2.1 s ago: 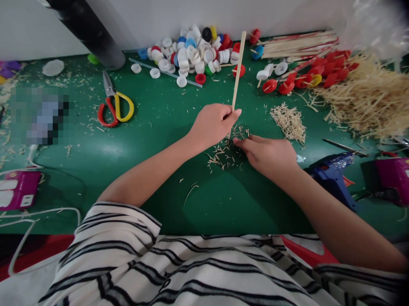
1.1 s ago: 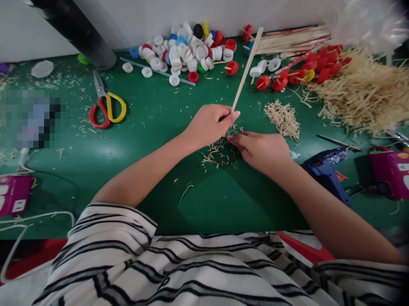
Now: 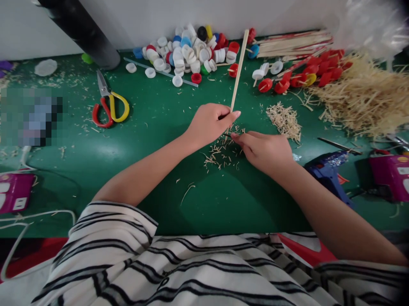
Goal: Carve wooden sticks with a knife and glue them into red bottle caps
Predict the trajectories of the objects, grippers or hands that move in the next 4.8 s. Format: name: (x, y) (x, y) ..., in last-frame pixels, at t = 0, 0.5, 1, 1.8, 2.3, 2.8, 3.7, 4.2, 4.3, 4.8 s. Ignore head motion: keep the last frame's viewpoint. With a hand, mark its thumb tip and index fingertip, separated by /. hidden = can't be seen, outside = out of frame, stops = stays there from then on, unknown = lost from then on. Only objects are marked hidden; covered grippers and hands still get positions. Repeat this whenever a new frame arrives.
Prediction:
long wooden stick: (237, 82) (237, 86) (238, 84) (234, 86) (236, 88) (238, 89) (233, 88) stops

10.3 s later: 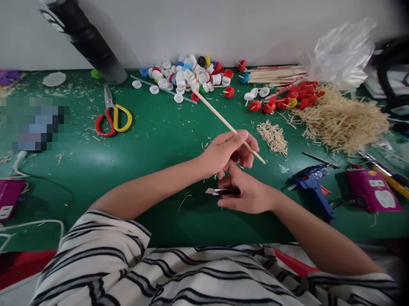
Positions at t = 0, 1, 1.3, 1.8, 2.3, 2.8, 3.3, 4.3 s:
long wooden stick: (229, 127) (127, 84) (131, 113) (126, 118) (126, 118) (126, 117) (128, 117) (131, 117)
small black craft knife: (224, 192) (250, 169) (189, 220) (222, 161) (168, 177) (217, 145) (243, 155) (240, 187)
small scatter of wood shavings: (217, 164) (217, 164) (217, 164) (222, 149) (231, 151) stops
left hand: (250, 127)/(251, 150) (155, 81)/(177, 112) (155, 114)/(169, 130) (152, 116)/(166, 132) (152, 118)/(166, 133) (151, 116)/(164, 132) (155, 118)/(167, 132) (157, 119)/(168, 133)
right hand: (218, 204)/(219, 184) (248, 174)/(239, 167) (193, 217)/(193, 220) (226, 164)/(225, 167) (177, 185)/(171, 179) (222, 151)/(219, 150) (247, 162)/(244, 149) (251, 189)/(242, 185)

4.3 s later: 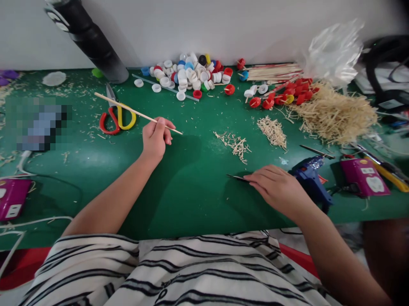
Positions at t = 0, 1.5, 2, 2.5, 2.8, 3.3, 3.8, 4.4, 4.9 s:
long wooden stick: (139, 114) (139, 114) (139, 113) (138, 114) (138, 114) (174, 109) (228, 109) (237, 104) (233, 104)
small black craft knife: (244, 178) (226, 132) (265, 128) (248, 144) (230, 153) (232, 145) (242, 140) (234, 138) (232, 140)
left hand: (163, 116)/(173, 129) (163, 115)/(173, 129) (163, 114)/(173, 129) (164, 116)/(173, 129) (164, 115)/(173, 130) (201, 121)/(199, 135) (234, 107)/(235, 113) (252, 78)/(238, 101) (247, 81)/(233, 101)
right hand: (254, 180)/(246, 177) (231, 139)/(227, 139) (268, 137)/(266, 136) (252, 149)/(249, 148) (238, 156)/(233, 159) (235, 149)/(234, 149) (245, 145)/(240, 139) (241, 141)/(231, 137) (238, 142)/(229, 139)

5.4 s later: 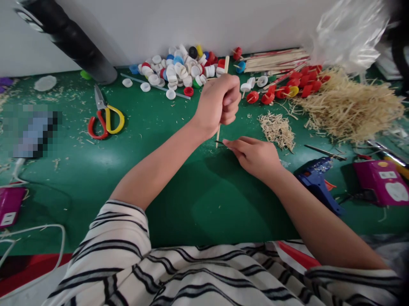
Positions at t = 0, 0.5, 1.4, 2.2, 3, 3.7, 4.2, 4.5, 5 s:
left hand: (241, 56)/(221, 102) (234, 34)/(220, 102) (243, 48)/(224, 104) (242, 64)/(224, 103) (234, 69)/(220, 102) (234, 64)/(221, 103) (234, 70)/(219, 101) (234, 70)/(220, 102) (234, 65)/(224, 102)

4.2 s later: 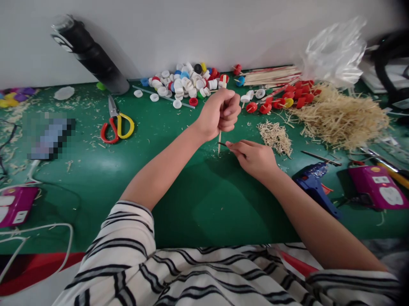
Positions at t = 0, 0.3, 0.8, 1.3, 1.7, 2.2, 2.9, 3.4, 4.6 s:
left hand: (235, 86)/(222, 111) (235, 85)/(223, 112) (235, 81)/(227, 112) (231, 84)/(225, 111) (238, 90)/(222, 109) stops

